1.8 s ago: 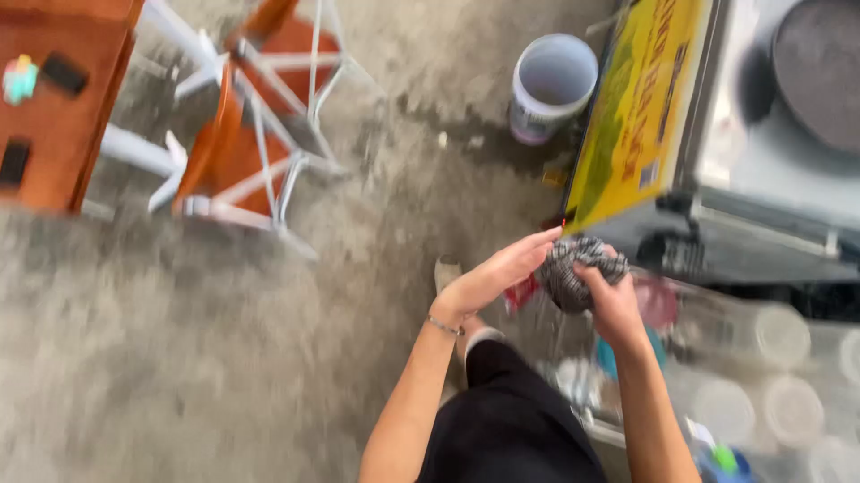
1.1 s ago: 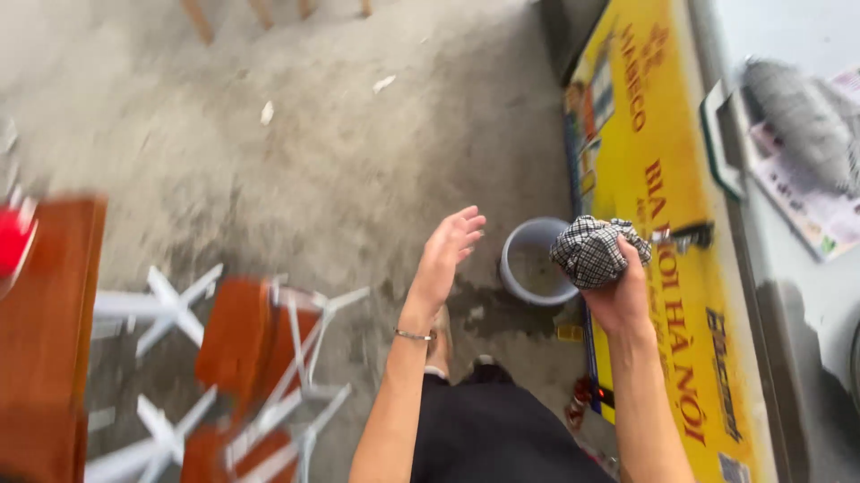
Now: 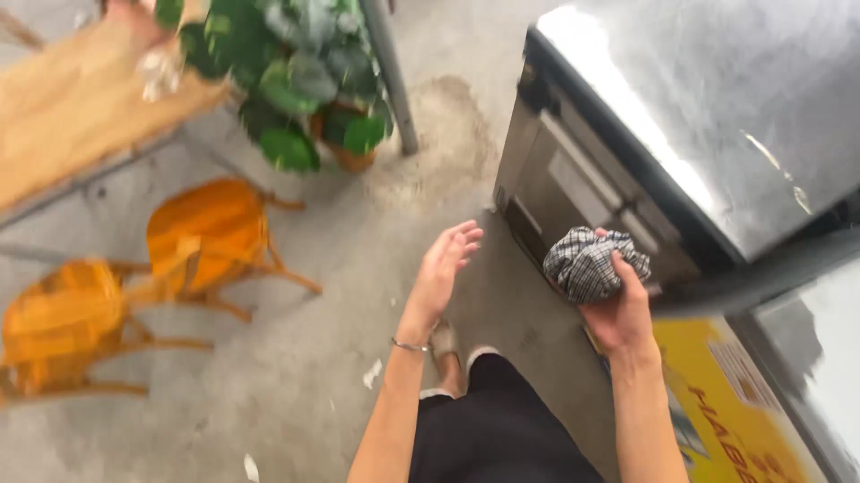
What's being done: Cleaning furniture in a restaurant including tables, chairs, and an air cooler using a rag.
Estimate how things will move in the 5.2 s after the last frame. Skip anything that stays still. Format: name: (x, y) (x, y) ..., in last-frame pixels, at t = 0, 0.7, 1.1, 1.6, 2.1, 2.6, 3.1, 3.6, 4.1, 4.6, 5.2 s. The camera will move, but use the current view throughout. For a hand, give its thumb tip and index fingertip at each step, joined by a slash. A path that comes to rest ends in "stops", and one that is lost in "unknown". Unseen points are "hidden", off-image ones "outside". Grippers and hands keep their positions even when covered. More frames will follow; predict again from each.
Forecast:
black and white checkered rag: (591, 264) outside outside outside outside outside outside outside outside outside outside
left hand: (457, 230)/(471, 216) outside outside outside outside outside outside outside outside outside outside
right hand: (617, 249)/(601, 228) outside outside outside outside outside outside outside outside outside outside

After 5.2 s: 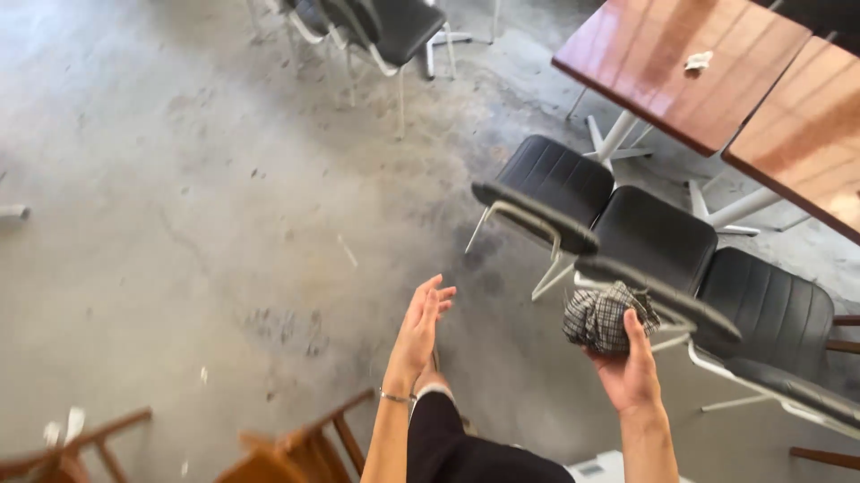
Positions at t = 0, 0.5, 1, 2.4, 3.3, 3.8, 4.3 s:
black and white checkered rag: (606, 318) (706, 192) (734, 85) outside outside outside outside
left hand: (431, 297)/(441, 282) (524, 116)/(533, 120) (487, 98)/(488, 107) outside outside outside outside
right hand: (634, 319)/(614, 306) (715, 182)/(712, 191) (737, 74)/(740, 77) outside outside outside outside

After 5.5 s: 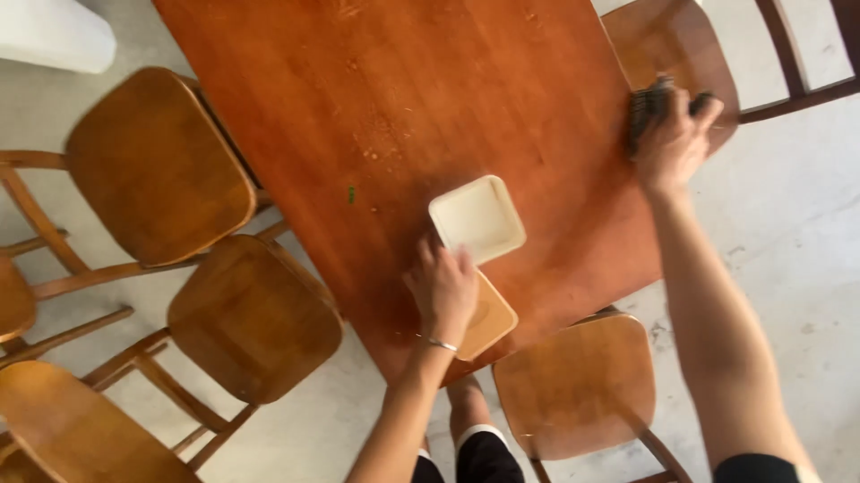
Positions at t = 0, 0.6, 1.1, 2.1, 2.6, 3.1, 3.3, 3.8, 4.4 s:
black and white checkered rag: (656, 111) (443, 110) (329, 286) outside outside outside outside outside outside
left hand: (462, 248)/(442, 242) (275, 245)/(274, 231) (234, 175)/(222, 152) (246, 77)/(227, 39) (250, 78)/(231, 38) (283, 56)/(269, 32) (321, 7)/outside outside outside
right hand: (660, 115)/(675, 91) (454, 109)/(439, 86) (323, 280)/(316, 261) outside outside outside outside outside outside

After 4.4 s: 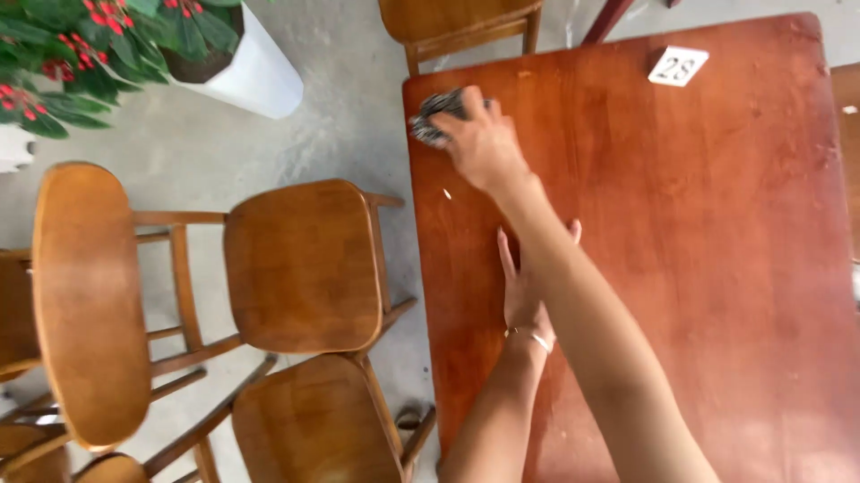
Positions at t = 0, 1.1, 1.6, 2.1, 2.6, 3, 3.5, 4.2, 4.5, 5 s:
black and white checkered rag: (443, 117) outside outside outside outside outside outside outside outside outside
left hand: (582, 285)/(573, 226) outside outside outside outside outside outside outside outside outside
right hand: (450, 144)/(433, 114) outside outside outside outside outside outside outside outside outside

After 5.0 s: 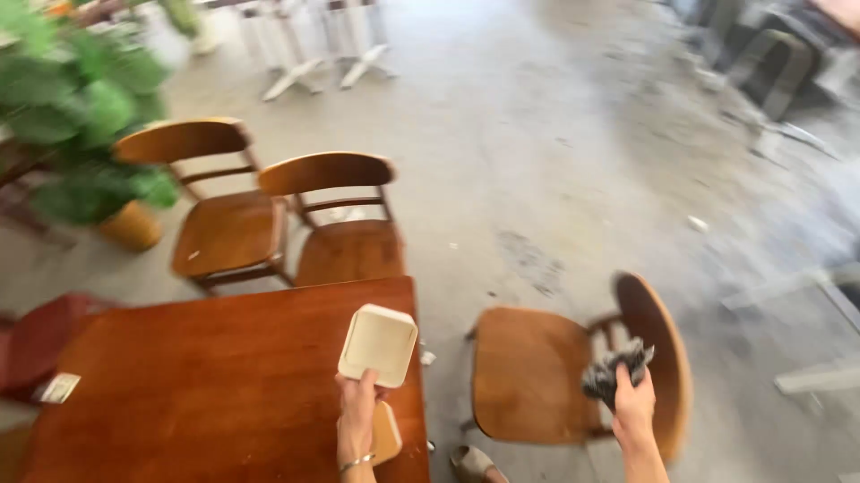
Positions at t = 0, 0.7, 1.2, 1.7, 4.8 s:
black and white checkered rag: (615, 373) outside outside outside outside
white square plastic container: (378, 345) outside outside outside hidden
left hand: (375, 369)/(372, 363) outside unknown
right hand: (621, 365)/(623, 357) outside outside outside outside

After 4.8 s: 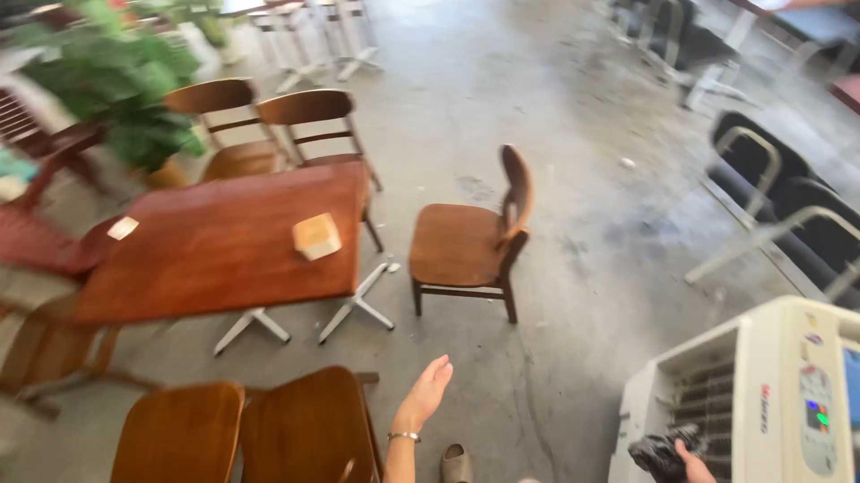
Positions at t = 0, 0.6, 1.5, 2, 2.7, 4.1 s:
black and white checkered rag: (665, 453) (685, 424) (655, 417) (660, 427) (666, 426) (642, 449)
left hand: (449, 368)/(446, 356) (631, 337)/(630, 339) (628, 390)/(614, 377) (649, 387)/(654, 385) (632, 396)/(661, 394) (631, 402)/(665, 400)
right hand: (675, 433)/(649, 436) (716, 426)/(693, 417) (640, 408)/(668, 420) (644, 420)/(666, 427) (652, 414)/(662, 420) (636, 441)/(655, 457)

